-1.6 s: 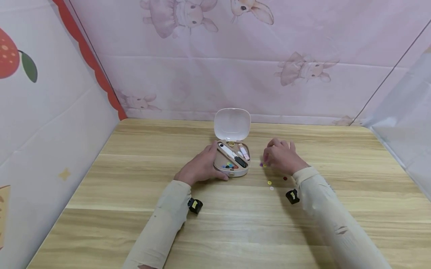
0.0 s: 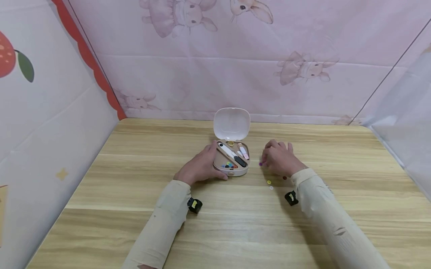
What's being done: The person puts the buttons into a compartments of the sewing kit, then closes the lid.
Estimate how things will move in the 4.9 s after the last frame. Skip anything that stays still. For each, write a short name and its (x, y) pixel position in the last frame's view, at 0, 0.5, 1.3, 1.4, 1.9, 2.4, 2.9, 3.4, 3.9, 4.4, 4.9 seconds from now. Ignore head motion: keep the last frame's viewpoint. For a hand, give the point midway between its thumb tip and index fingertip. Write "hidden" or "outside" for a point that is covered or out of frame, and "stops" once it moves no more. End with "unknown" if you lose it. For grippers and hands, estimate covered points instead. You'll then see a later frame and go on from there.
right hand: (262, 166) (262, 164) (263, 165) (263, 165) (264, 164) (265, 162) (254, 156) (238, 155) (226, 158) (223, 161) (224, 160)

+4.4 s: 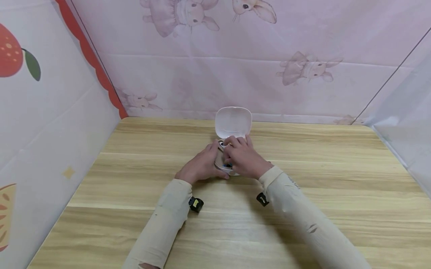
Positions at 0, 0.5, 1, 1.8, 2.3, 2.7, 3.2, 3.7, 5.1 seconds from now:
right hand: (224, 162) (225, 161) (224, 162) (224, 162) (224, 161) (236, 155) (255, 157) (265, 161) (266, 163)

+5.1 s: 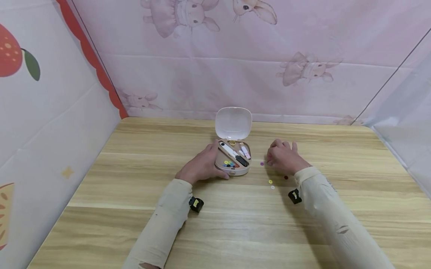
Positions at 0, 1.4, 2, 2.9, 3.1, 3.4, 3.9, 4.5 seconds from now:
right hand: (266, 164) (259, 159) (245, 158) (230, 161) (229, 162) stops

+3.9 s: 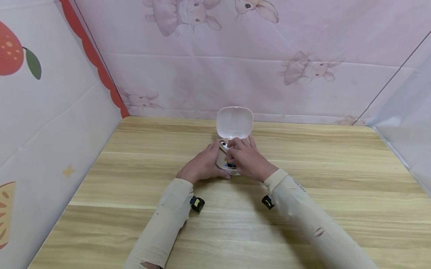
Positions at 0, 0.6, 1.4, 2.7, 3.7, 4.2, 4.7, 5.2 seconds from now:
right hand: (228, 163) (228, 163) (232, 159) (261, 162) (261, 165) stops

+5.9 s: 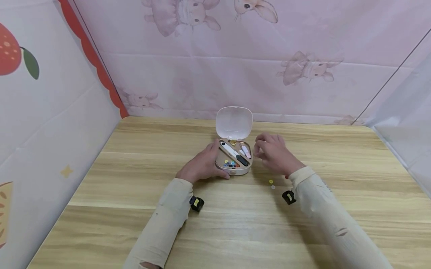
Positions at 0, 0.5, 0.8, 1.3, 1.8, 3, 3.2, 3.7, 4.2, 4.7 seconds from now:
purple button: (255, 155) (245, 155) (238, 157) (235, 161) (234, 163) stops
right hand: (254, 156) (244, 157) (238, 159) (234, 162) (233, 165) (231, 165) (231, 165) (232, 164) (236, 161) (253, 158)

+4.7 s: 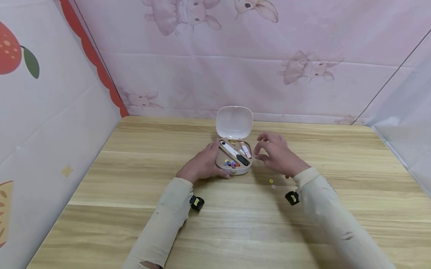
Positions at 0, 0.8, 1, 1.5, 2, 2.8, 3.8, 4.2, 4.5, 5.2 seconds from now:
dark red button: (287, 176) (287, 176) (287, 176) (287, 176) (286, 176) (281, 172) hidden hidden hidden (264, 158)
right hand: (253, 157) (274, 165) (278, 168) (283, 174) (282, 174) (277, 171) (275, 170) (274, 169) (274, 169) (263, 159)

